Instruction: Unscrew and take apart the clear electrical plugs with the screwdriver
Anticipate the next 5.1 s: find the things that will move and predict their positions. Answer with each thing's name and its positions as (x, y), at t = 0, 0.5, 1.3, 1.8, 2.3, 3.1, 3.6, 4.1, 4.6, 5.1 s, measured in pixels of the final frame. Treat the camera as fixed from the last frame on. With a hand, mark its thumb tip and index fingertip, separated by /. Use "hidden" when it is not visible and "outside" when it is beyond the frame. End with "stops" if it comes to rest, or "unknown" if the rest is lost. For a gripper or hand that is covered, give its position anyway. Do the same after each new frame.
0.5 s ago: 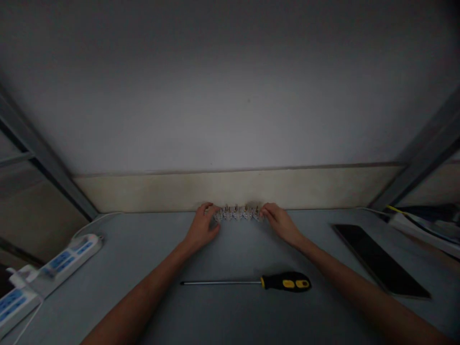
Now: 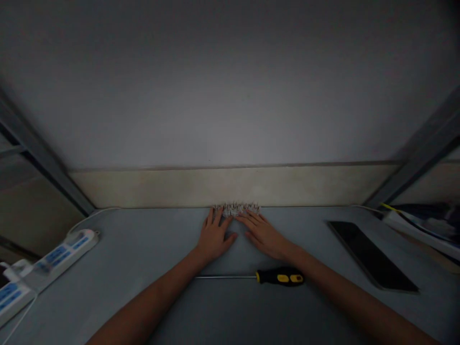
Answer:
black and yellow screwdriver: (257, 277) (257, 277) (257, 277) (257, 277) (257, 277) (282, 283) (292, 263) (307, 232) (279, 229) (277, 230)
clear electrical plug: (218, 210) (224, 238) (221, 243) stops
clear electrical plug: (228, 210) (236, 241) stops
clear electrical plug: (236, 208) (236, 208) (236, 212) (222, 212) (239, 266) (232, 259) (238, 274) (243, 298) (245, 303) (245, 305)
clear electrical plug: (245, 209) (248, 237) stops
clear electrical plug: (254, 210) (260, 221) (264, 232) (257, 241) (251, 258) stops
left hand: (235, 235)/(232, 216) (242, 280)/(243, 249) (241, 216)/(242, 207) (221, 223)/(226, 208) (231, 278)/(247, 256) (220, 301)/(231, 300) (230, 313)/(245, 295) (239, 323)/(245, 281) (249, 342)/(245, 286) (247, 337)/(245, 288)
right hand: (247, 232)/(236, 219) (261, 255)/(248, 242) (265, 243)/(255, 219) (263, 252)/(251, 226) (260, 266)/(247, 244) (323, 282)/(306, 264) unknown

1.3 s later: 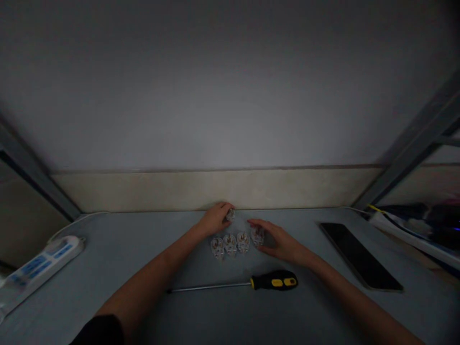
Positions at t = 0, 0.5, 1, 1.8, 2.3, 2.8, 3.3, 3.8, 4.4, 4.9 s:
black and yellow screwdriver: (252, 283) (252, 283) (252, 283) (275, 289) (285, 269) (301, 238) (273, 237) (271, 238) (283, 251) (286, 253)
clear electrical plug: (230, 215) (215, 215) (232, 271) (225, 264) (231, 279) (236, 304) (238, 309) (238, 311) stops
clear electrical plug: (257, 235) (251, 244) (244, 262) stops
left hand: (235, 218)/(236, 210) (214, 226)/(219, 211) (224, 284)/(240, 260) (213, 308)/(224, 307) (223, 321)/(238, 301) (232, 330)/(238, 286) outside/(238, 291) (240, 344)/(238, 293) outside/(240, 296) outside/(239, 295)
right hand: (258, 246)/(248, 221) (257, 255)/(245, 229) (253, 269)/(241, 247) (315, 286)/(298, 267) unknown

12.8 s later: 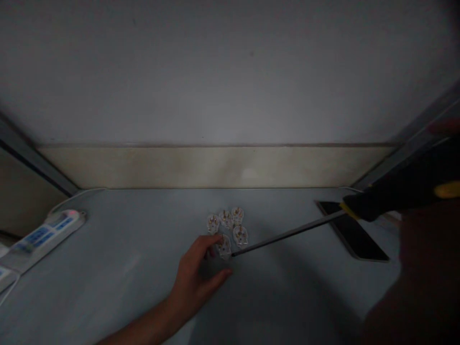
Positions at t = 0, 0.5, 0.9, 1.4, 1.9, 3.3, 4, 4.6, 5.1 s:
black and yellow screwdriver: hidden hidden (320, 263) (261, 256) stops
clear electrical plug: (224, 245) (220, 249) (220, 249) (220, 249) (223, 244) (235, 321) (244, 324) (249, 301) (243, 329)
white plug base: hidden hidden hidden hidden hidden hidden (229, 318) (199, 278) (198, 278)
small screw: hidden (217, 259) (219, 267) (222, 275) (224, 283) stops
left hand: (227, 264)/(223, 239) (212, 261)/(217, 262) (199, 275)/(214, 272) (224, 287)/(232, 291) (215, 244)/(227, 231) outside/(234, 300) (237, 344)/(228, 299) (195, 292)/(198, 264) outside/(239, 299)

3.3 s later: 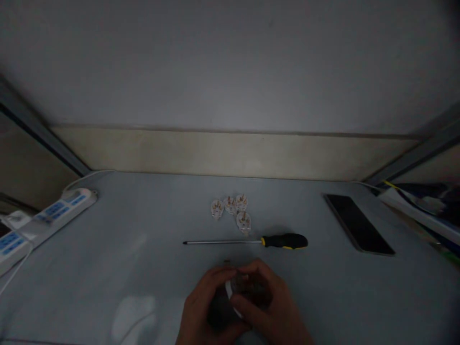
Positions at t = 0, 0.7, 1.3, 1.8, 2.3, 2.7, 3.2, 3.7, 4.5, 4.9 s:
clear electrical plug: (238, 290) (247, 292) (251, 275) (245, 298) (247, 313) (241, 307) (239, 299) (240, 306) (237, 297) (235, 296)
white plug base: hidden (231, 290) (203, 254) stops
brass plug pin: hidden hidden hidden hidden hidden (235, 288) (236, 256) stops
left hand: (246, 319)/(236, 275) (237, 313)/(230, 274) (199, 267)/(202, 242) (239, 318)/(241, 274) (237, 333)/(246, 285) (235, 330)/(239, 279) (233, 318)/(236, 273) (235, 317)/(237, 272) (232, 311)/(232, 269) (229, 308)/(233, 270)
right hand: (235, 296)/(237, 280) (245, 276)/(235, 269) (256, 261)/(245, 255) (253, 279)/(240, 266) (248, 289)/(235, 295) (244, 278)/(238, 287) (244, 261)/(241, 262) (238, 288)/(236, 291) (245, 265)/(245, 267) (239, 283)/(236, 284)

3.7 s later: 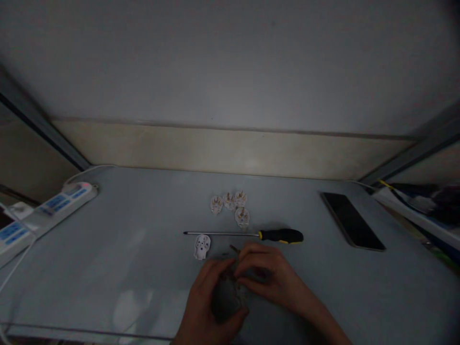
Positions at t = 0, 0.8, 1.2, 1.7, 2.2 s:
clear electrical plug: (239, 290) (236, 284) (234, 282) (239, 281) (243, 286)
left hand: (233, 305)/(236, 262) (230, 298)/(231, 260) (227, 296)/(232, 261) (229, 300)/(235, 261) (231, 303)/(238, 263)
right hand: (237, 277)/(235, 280) (244, 257)/(243, 259) (238, 274)/(235, 274) (259, 253)/(254, 252) (252, 249)/(249, 250)

